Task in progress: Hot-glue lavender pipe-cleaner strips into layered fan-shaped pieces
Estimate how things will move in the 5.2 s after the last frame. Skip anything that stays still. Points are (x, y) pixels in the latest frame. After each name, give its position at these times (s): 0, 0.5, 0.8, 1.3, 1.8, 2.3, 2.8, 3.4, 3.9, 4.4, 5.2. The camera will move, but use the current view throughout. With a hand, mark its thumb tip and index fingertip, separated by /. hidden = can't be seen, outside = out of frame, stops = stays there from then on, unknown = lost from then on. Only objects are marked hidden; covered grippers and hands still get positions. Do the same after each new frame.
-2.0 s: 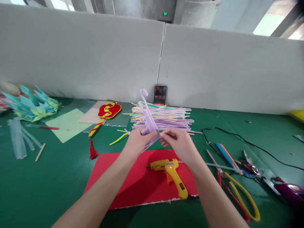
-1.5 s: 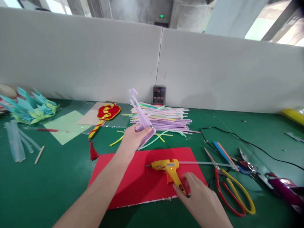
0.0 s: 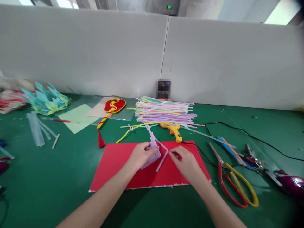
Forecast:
left hand: (158, 147)/(157, 148) (154, 147)/(151, 139) (151, 147)/(148, 134) (152, 155)/(160, 151) (152, 156)/(162, 151) (152, 156)/(162, 152) (153, 157)/(163, 152) (153, 157)/(163, 153) (153, 158)/(163, 153) (155, 158)/(163, 153) (155, 160)/(164, 153)
right hand: (172, 153)/(170, 155) (173, 153)/(169, 149) (172, 154)/(169, 153) (168, 154)/(164, 151) (167, 155)/(165, 150) (166, 155)/(164, 151) (166, 156)/(165, 149) (166, 155)/(166, 154) (159, 167)/(159, 166) stops

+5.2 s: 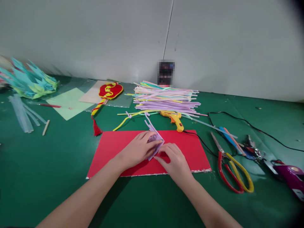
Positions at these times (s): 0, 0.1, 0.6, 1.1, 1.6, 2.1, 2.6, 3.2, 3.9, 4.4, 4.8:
left hand: (154, 149)/(163, 142) (154, 149)/(163, 142) (154, 148)/(164, 142) (155, 148)/(164, 142) (157, 148)/(162, 144) (158, 149)/(164, 143) (157, 143)/(165, 136) (155, 152)/(166, 140) stops
right hand: (158, 156)/(158, 155) (158, 156)/(158, 155) (157, 157)/(158, 156) (154, 176)/(156, 161) (156, 173)/(155, 153) (156, 175)/(155, 152) (177, 134)/(175, 134) (162, 153)/(168, 151) (159, 155)/(166, 154) (161, 152)/(167, 153) (162, 152)/(167, 152)

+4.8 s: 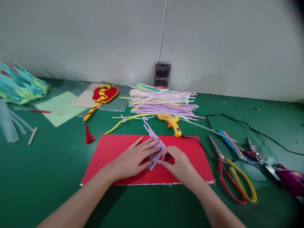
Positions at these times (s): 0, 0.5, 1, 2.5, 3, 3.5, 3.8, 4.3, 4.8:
lavender pipe-cleaner fan piece: (157, 151) (157, 151) (157, 151) (158, 149) (157, 150) (157, 150) (157, 150) (157, 152) (160, 158)
yellow hot glue gun: (171, 121) (171, 121) (171, 121) (171, 121) (171, 121) (180, 120) (192, 118) (196, 113) (203, 117)
left hand: (153, 162)/(164, 149) (153, 163)/(164, 150) (153, 163)/(163, 150) (158, 157)/(157, 143) (150, 149)/(150, 144) (150, 151)/(151, 143) (150, 150)/(152, 143) (153, 143)/(157, 137) (169, 149)/(173, 152)
right hand: (159, 160)/(164, 160) (161, 160)/(164, 160) (160, 158)/(164, 159) (188, 135)/(189, 138) (175, 127)/(179, 129) (183, 131)/(185, 125) (189, 132)/(196, 124) (191, 127)/(201, 119) (195, 130)/(205, 121)

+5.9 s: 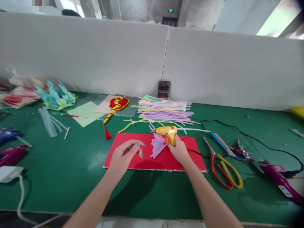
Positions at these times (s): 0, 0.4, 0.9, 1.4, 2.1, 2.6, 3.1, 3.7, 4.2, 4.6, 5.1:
lavender pipe-cleaner fan piece: (158, 145) (158, 145) (159, 144) (153, 134) stops
yellow hot glue gun: (169, 132) (177, 129) (211, 109) (174, 121) (160, 131) (162, 133) (167, 136) (167, 136) (169, 138) (171, 140) (171, 141)
left hand: (138, 145)/(142, 148) (136, 144)/(138, 138) (155, 139)/(160, 138) (164, 134)/(166, 129) (160, 135)/(162, 135) (163, 138)/(166, 137) (166, 140)/(169, 141) (168, 140)/(171, 141) (168, 143)/(172, 144) (170, 145)/(175, 145) (171, 146)/(175, 146)
right hand: (168, 141)/(168, 139) (174, 138)/(175, 133) (210, 122)/(212, 116) (170, 133)/(172, 126) (184, 136)/(181, 132) (190, 142)/(183, 137) (189, 145)/(187, 152) (189, 147)/(189, 153) (190, 145)/(195, 161) (191, 147)/(202, 161) (191, 149)/(202, 161)

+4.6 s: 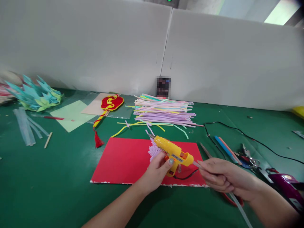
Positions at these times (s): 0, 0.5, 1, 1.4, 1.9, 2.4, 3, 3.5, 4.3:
lavender pipe-cleaner fan piece: (154, 151) (154, 151) (154, 151) (154, 151) (154, 151) (158, 152) (161, 151) (159, 149) (149, 143)
yellow hot glue gun: (174, 154) (175, 155) (172, 148) (182, 144) (191, 147) (193, 129) (196, 123) (198, 122) (193, 129)
left hand: (173, 158)/(178, 156) (174, 160)/(178, 157) (172, 152)/(174, 153) (182, 147)/(183, 151) (169, 159)/(172, 154) (154, 153)/(149, 150) (156, 154)/(154, 145) (155, 152)/(153, 152) (151, 142)/(151, 140)
right hand: (198, 162)/(213, 180) (198, 163)/(212, 179) (197, 155)/(193, 163) (190, 177)/(191, 165) (188, 165)/(183, 157) (195, 143)/(188, 137) (198, 139)/(190, 134) (196, 132)/(191, 135) (194, 137)/(190, 138)

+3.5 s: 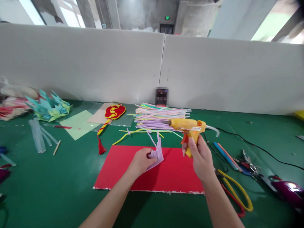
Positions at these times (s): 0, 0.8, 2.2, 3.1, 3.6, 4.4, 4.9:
lavender pipe-cleaner fan piece: (157, 155) (146, 149) (142, 149) (145, 150) (145, 150) (150, 152) (152, 150)
bent lavender pipe-cleaner strip: hidden (157, 153) (157, 158) (157, 163) (157, 162) (161, 155) (161, 156)
yellow hot glue gun: (190, 129) (188, 135) (177, 142) (179, 137) (174, 139) stops
left hand: (154, 159)/(153, 159) (150, 148)/(150, 146) (150, 150)/(151, 149) (152, 151)/(152, 151) (152, 151)/(152, 151) (155, 153)/(155, 152) (155, 153)/(154, 152)
right hand: (189, 139)/(186, 141) (189, 143)/(187, 144) (179, 150)/(180, 155) (179, 144)/(181, 149) (177, 147)/(177, 147) (162, 155)/(160, 155) (163, 157)/(160, 154)

